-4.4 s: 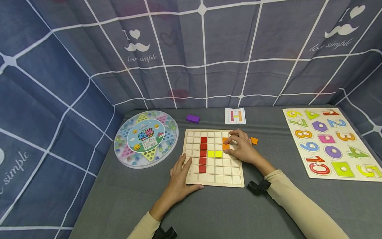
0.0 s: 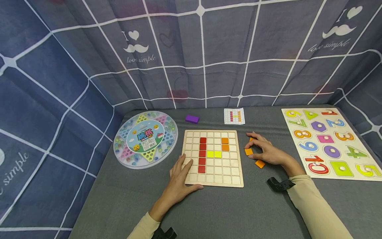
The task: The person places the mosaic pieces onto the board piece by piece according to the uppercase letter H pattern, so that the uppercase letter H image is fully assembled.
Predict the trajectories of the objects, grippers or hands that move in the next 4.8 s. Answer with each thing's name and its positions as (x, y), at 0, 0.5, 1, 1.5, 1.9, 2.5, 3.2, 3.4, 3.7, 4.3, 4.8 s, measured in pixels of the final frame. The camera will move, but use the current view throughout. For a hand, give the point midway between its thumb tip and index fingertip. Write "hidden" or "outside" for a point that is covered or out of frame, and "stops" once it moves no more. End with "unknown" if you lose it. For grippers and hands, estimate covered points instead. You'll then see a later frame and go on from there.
orange square mosaic tile: (248, 152) (248, 151) (239, 147) (227, 152) (225, 154) stops
right hand: (247, 155) (247, 153) (237, 150) (225, 156) (224, 157) (223, 157) (224, 157) (225, 158) (233, 151) (250, 141) (249, 141)

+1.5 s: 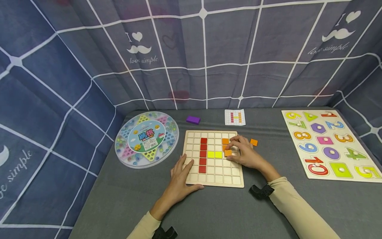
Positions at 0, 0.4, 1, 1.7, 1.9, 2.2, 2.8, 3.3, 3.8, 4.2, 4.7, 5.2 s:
right hand: (226, 156) (224, 157) (224, 158) (225, 158) (225, 158) (233, 151) (250, 142) (250, 142) (250, 142) (250, 143) (250, 145) (248, 146)

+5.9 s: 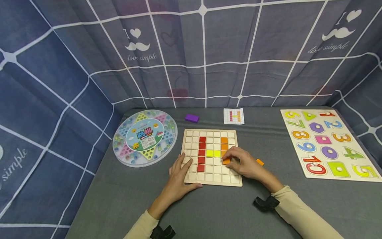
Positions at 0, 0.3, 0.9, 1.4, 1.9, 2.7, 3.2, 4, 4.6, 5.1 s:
orange square mosaic tile: (260, 162) (260, 162) (260, 162) (260, 162) (258, 163) (258, 163) (258, 162) (231, 162) (225, 164) (225, 166)
right hand: (224, 164) (223, 165) (227, 165) (253, 165) (258, 165) (258, 164) (257, 164) (231, 166) (224, 168) (224, 170)

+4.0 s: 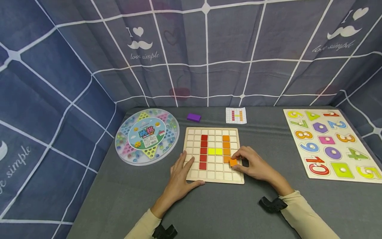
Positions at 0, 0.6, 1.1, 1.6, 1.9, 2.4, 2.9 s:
orange square mosaic tile: (233, 162) (227, 164) (227, 166) stops
right hand: (233, 165) (225, 167) (226, 170) stops

